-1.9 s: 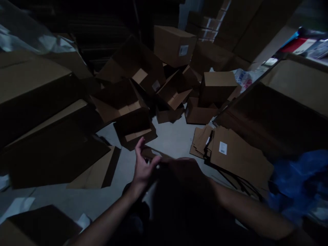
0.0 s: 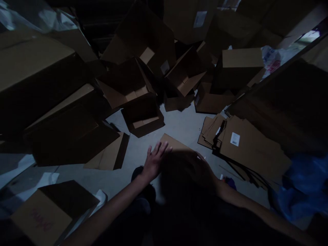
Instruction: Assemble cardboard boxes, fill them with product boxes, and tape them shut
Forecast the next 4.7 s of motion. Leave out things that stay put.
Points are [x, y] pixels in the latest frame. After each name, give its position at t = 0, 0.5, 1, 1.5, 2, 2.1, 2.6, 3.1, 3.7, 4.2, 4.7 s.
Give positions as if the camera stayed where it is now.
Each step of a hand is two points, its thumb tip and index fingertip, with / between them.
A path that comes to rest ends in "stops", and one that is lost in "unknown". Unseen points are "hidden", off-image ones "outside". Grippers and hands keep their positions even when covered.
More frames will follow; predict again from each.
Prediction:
small brown cardboard box: [177, 161] [176, 161] [175, 159] [177, 154] [177, 153] [177, 153] [177, 152] [178, 155] [178, 153] [174, 150] [182, 152]
orange and blue tape dispenser: [229, 183] [216, 169] [203, 154] [183, 161] [177, 161] [177, 159] [177, 158] [207, 172] [211, 171] hidden hidden
left hand: [164, 157]/[168, 146] [166, 167]/[173, 151] [169, 166]/[175, 151] [168, 149]/[174, 152] [153, 142]/[152, 145] [154, 141]/[154, 144] [160, 141]/[159, 141] [164, 142]/[164, 140] [195, 170]/[199, 160] [191, 162]/[192, 148] [156, 159]/[159, 145]

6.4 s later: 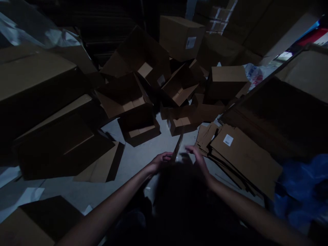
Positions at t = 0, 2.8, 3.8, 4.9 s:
small brown cardboard box: [177, 154] [172, 161] [165, 160] [168, 161]
orange and blue tape dispenser: hidden [226, 193] [175, 162] [163, 160]
left hand: [176, 164]/[175, 155] [157, 173]/[171, 153] [163, 151]/[168, 158] [151, 151]/[150, 154]
right hand: [184, 150]/[185, 141] [230, 188]/[229, 182] [184, 169]/[178, 156] [177, 167]/[165, 152]

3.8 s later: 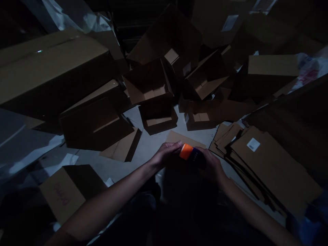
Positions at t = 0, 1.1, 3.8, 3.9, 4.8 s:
small brown cardboard box: [184, 152] [183, 153] [200, 166] [206, 159] [287, 4]
orange and blue tape dispenser: [192, 155] [179, 151] hidden hidden [236, 201]
left hand: [183, 142]/[186, 151] [167, 141]/[165, 143] [169, 178]/[177, 162] [167, 170]/[173, 153] [170, 160]/[164, 140]
right hand: [199, 164]/[195, 150] [192, 161]/[182, 144] unknown

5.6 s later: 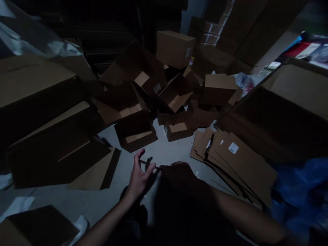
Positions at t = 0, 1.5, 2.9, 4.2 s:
small brown cardboard box: [172, 179] [162, 184] [169, 164] [173, 172]
left hand: [153, 163]/[144, 150] [140, 171]/[134, 162] [151, 183]/[155, 179] [165, 179]/[166, 162]
right hand: [164, 179]/[158, 171] [171, 192]/[165, 170] [179, 172]/[179, 159] unknown

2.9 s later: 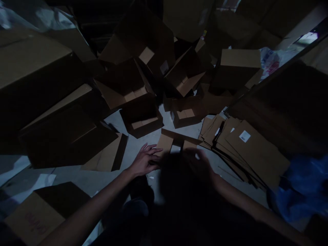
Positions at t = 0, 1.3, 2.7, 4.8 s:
small brown cardboard box: [177, 150] [181, 158] [179, 155] [180, 159]
orange and blue tape dispenser: hidden hidden [187, 160] [211, 172]
left hand: [159, 167]/[163, 163] [172, 164]/[173, 147] [174, 152]/[176, 154] [198, 174]/[198, 157]

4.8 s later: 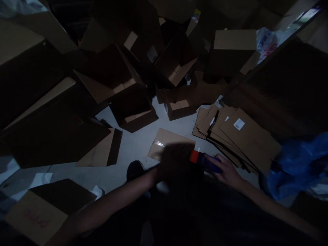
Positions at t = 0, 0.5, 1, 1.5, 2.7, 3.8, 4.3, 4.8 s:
small brown cardboard box: [172, 150] [170, 149] [171, 149] [212, 100] [222, 44] stops
small brown cardboard box: [250, 137] [250, 137] [250, 137] [250, 137] [247, 136] [136, 145] [152, 153] [148, 154]
orange and blue tape dispenser: [204, 161] [211, 161] hidden hidden [222, 174] hidden hidden hidden
left hand: [190, 164]/[190, 148] [194, 165]/[201, 151] [164, 142]/[158, 133] [175, 144]/[169, 99] [159, 155]/[162, 145] [145, 137]/[130, 127] unknown
right hand: [215, 169]/[206, 157] [221, 166]/[212, 157] unknown

